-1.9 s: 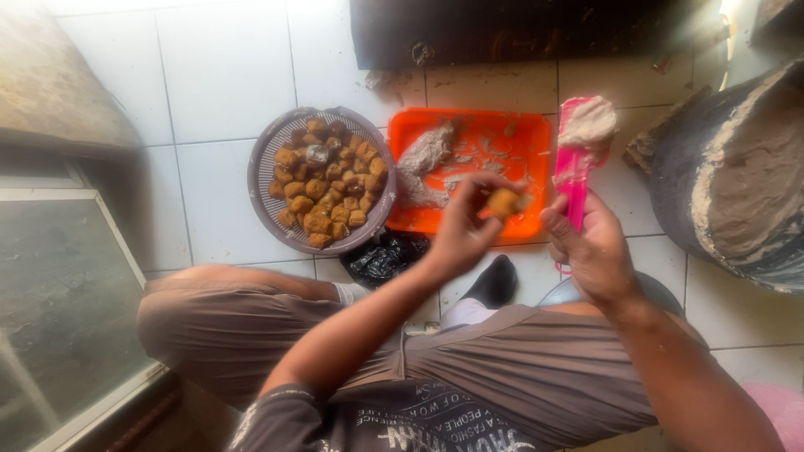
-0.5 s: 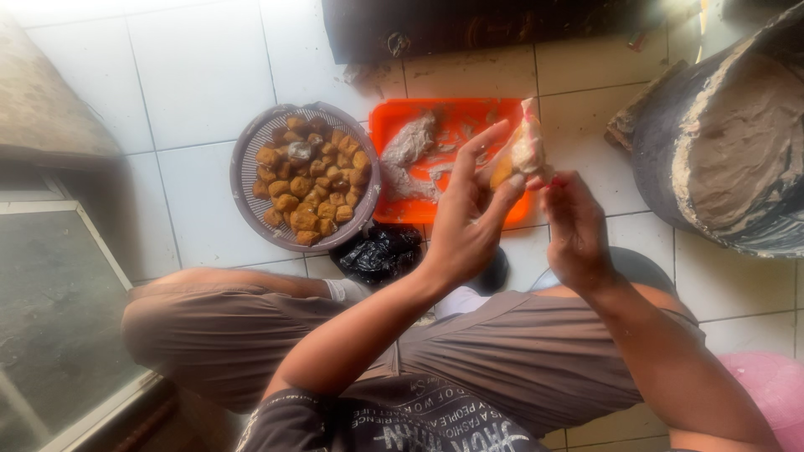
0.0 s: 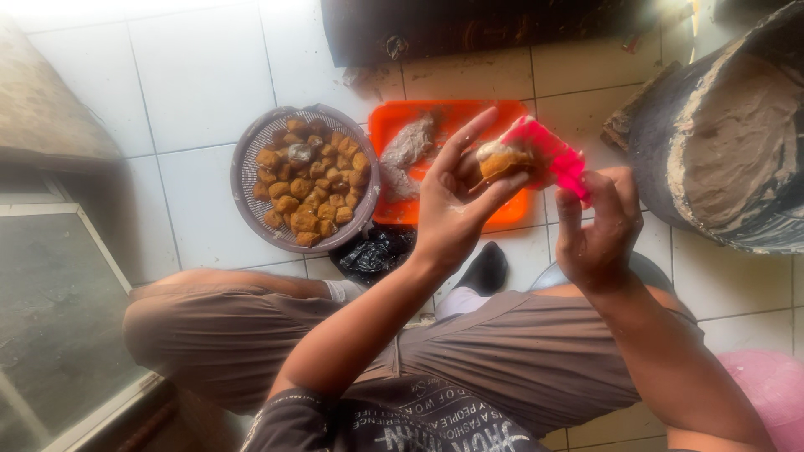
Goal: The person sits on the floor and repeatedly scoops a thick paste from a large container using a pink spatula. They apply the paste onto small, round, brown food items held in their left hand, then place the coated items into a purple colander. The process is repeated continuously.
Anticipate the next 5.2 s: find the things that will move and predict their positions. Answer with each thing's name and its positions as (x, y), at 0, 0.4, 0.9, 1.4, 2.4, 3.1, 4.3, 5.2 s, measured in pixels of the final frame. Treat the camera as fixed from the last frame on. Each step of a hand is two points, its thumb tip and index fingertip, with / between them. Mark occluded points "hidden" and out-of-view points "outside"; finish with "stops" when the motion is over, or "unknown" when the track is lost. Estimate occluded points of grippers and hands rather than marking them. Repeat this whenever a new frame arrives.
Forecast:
pink spatula: (559, 161) (569, 144) (516, 174) (531, 168) (493, 193) (577, 147) (499, 139) (426, 159)
brown fried tofu piece: (505, 161) (422, 84) (483, 118) (467, 133) (464, 110) (435, 136) hidden hidden
left hand: (516, 186)/(489, 113) (435, 87)/(415, 32) (460, 122)/(483, 90) (482, 140)/(476, 91) (470, 127)/(462, 94) (441, 158)/(426, 123) (344, 208)/(333, 191) (338, 205)/(332, 191)
right hand: (560, 188)/(572, 179) (574, 170)/(579, 169) (539, 195)/(549, 182) (547, 195)/(556, 185) (528, 201)/(507, 241) (595, 179)/(570, 219) (510, 151)/(510, 149) (428, 157)/(421, 165)

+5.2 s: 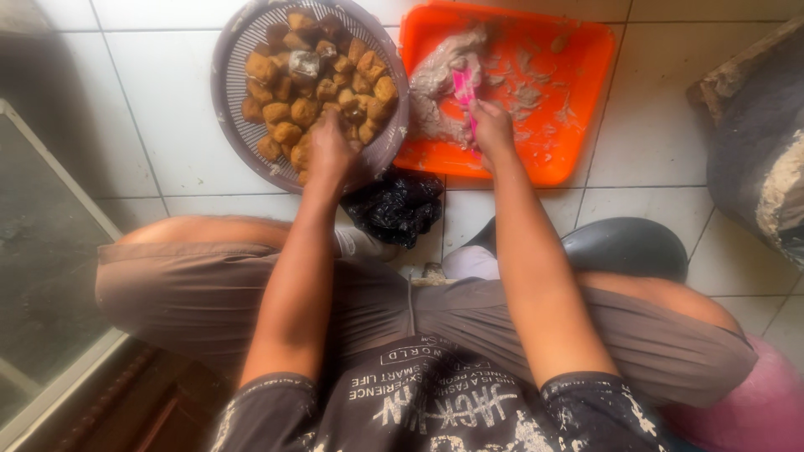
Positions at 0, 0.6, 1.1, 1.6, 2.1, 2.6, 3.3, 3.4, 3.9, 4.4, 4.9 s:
pink spatula: (466, 94) (526, 21) (714, 142) (638, 184) (653, 169) (717, 166) (700, 183) (694, 185) (689, 173) (649, 177) (561, 198)
brown fried tofu piece: hidden (407, 108) (617, 213) (561, 112) (586, 147) (618, 147) (629, 185) (623, 178) (573, 116) (595, 165) (557, 128)
left hand: (350, 138)/(344, 120) (424, 106)/(414, 76) (615, 220)/(624, 192) (575, 116)/(566, 121) (609, 156)/(596, 144) (580, 174)/(622, 93) (621, 232)/(623, 155) (621, 225)/(619, 154) (575, 117)/(581, 102) (590, 178)/(597, 151) (570, 170)/(588, 82)
right hand: (470, 92)/(458, 101) (536, 71)/(526, 75) (645, 217)/(665, 199) (671, 214)/(616, 210) (654, 222)/(619, 194) (723, 200)/(737, 189) (710, 222)/(737, 208) (706, 224)/(739, 209) (696, 222)/(710, 210) (668, 233)/(646, 216) (599, 222)/(552, 242)

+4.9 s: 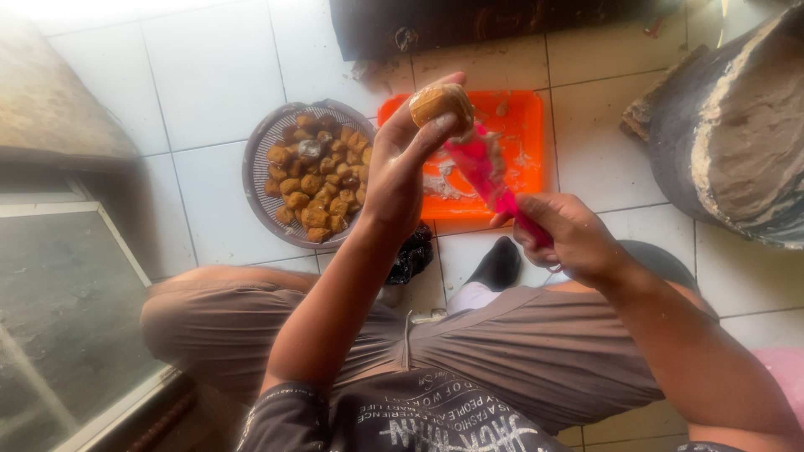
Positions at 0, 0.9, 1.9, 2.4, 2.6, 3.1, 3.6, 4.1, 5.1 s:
pink spatula: (492, 186) (562, 149) (507, 113) (473, 152) (457, 146) (436, 125) (453, 84) (551, 123) (557, 137)
brown fried tofu piece: (440, 108) (420, 158) hidden hidden hidden hidden hidden hidden hidden
brown fried tofu piece: hidden hidden hidden hidden hidden hidden (378, 188) (524, 172) (503, 119)
left hand: (446, 125)/(458, 82) (428, 152)/(434, 151) (360, 209)/(343, 183) (363, 215)/(353, 199) (355, 216)/(353, 210) (356, 203)/(354, 205) (377, 184)/(381, 180) (528, 171)/(533, 162) (487, 159)/(490, 133)
right hand: (525, 197)/(500, 227) (593, 173)/(561, 197) (523, 128)/(526, 126) (477, 157)/(474, 165) (459, 148)/(455, 158) (437, 120)/(430, 129) (465, 101)/(464, 107) (526, 189)/(541, 166) (570, 159)/(573, 155)

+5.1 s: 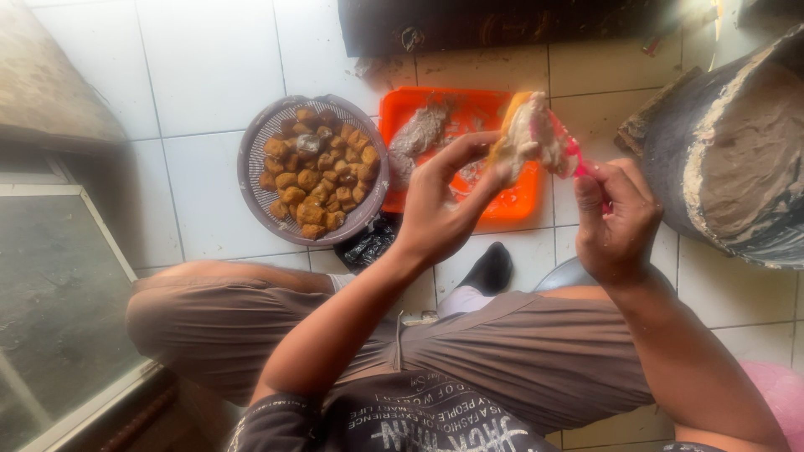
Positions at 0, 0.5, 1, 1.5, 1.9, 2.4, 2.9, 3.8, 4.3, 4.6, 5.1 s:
pink spatula: (565, 151) (583, 156) (584, 137) (548, 163) (492, 192) (504, 198) (593, 164) (564, 162) (564, 154) (585, 136) (607, 141)
brown fried tofu piece: (519, 131) (518, 139) (475, 117) (481, 135) (478, 115) (457, 124) (416, 135) hidden hidden hidden hidden
brown fried tofu piece: hidden hidden hidden hidden hidden hidden hidden hidden hidden (517, 188) (537, 190)
left hand: (501, 170)/(504, 143) (514, 181)/(492, 135) (484, 124)/(471, 100) (492, 143)/(478, 124) (488, 138)/(480, 106) (460, 139)/(465, 109) (418, 131)/(421, 125) (351, 199)/(347, 189) (347, 188)/(344, 189) (499, 188)/(509, 164) (536, 186)/(548, 162)
right hand: (577, 173)/(579, 169) (583, 182)/(605, 169) (591, 169)/(606, 168) (568, 191)/(583, 186) (533, 212)/(508, 228) (542, 208)/(518, 247) (619, 179)/(584, 214) (595, 175)/(563, 209) (596, 171)/(561, 200) (556, 195)/(550, 188) (573, 194)/(566, 197)

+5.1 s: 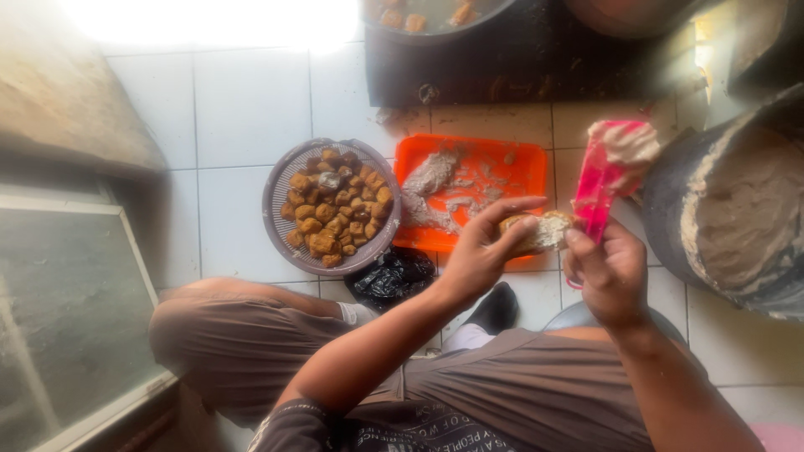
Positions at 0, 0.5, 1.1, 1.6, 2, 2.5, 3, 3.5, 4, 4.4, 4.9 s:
pink spatula: (601, 188) (571, 212) (577, 200) (576, 196) (522, 225) (506, 238) (554, 212) (576, 208) (538, 173) (460, 213) (432, 220)
brown fried tofu piece: (538, 231) (519, 191) (525, 192) (474, 161) (485, 161) (478, 173) (450, 172) (458, 37) hidden hidden hidden
left hand: (535, 226)/(547, 205) (516, 188)/(519, 189) (502, 224)/(524, 161) (490, 175)/(481, 152) (486, 169)/(483, 156) (489, 192)/(486, 164) (453, 187)/(452, 172) (423, 66)/(427, 64) (357, 210)/(352, 202) (365, 233)/(355, 220) (356, 244)/(354, 230)
right hand: (571, 235)/(564, 238) (588, 235)/(550, 243) (579, 224)/(585, 219) (583, 223)/(591, 219) (552, 243)/(566, 228) (531, 249)/(505, 280) (576, 235)/(546, 273) (600, 227)/(566, 256) (554, 205)/(545, 194) (477, 217)/(478, 212) (446, 228)/(448, 224)

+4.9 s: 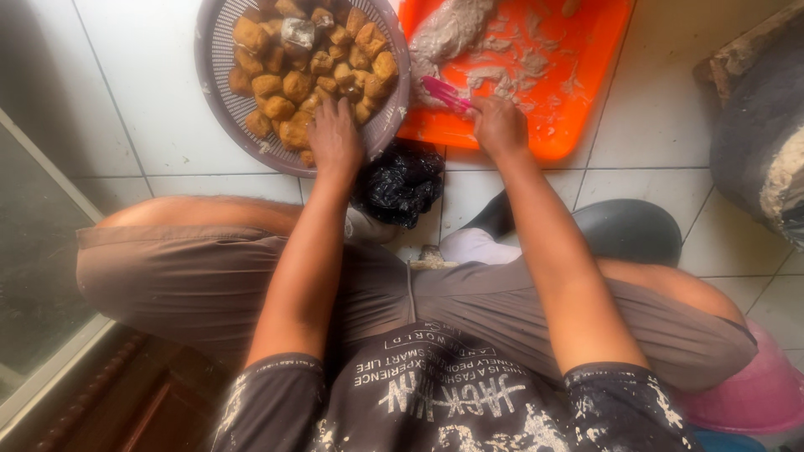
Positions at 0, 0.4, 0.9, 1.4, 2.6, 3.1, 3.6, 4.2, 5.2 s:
pink spatula: (448, 94) (433, 122) (493, 117) (670, 132) (710, 151) (672, 147) (728, 149) (718, 153) (660, 173)
brown fried tofu piece: hidden hidden hidden hidden (602, 190) (594, 121) (646, 109) (618, 135) (597, 175)
left hand: (346, 121)/(343, 101) (343, 128)/(340, 111) (362, 125)/(348, 93) (323, 103)/(324, 87) (622, 180)/(619, 170) (617, 111)/(610, 100) (604, 137)/(634, 60) (617, 180)/(618, 88) (601, 185)/(606, 152)
right hand: (466, 108)/(469, 102) (444, 124)/(447, 122) (512, 112)/(512, 118) (674, 174)/(653, 182) (656, 199)/(657, 200) (653, 196)/(644, 190) (725, 195)/(790, 137) (728, 191)/(768, 161) (667, 219)/(676, 181)

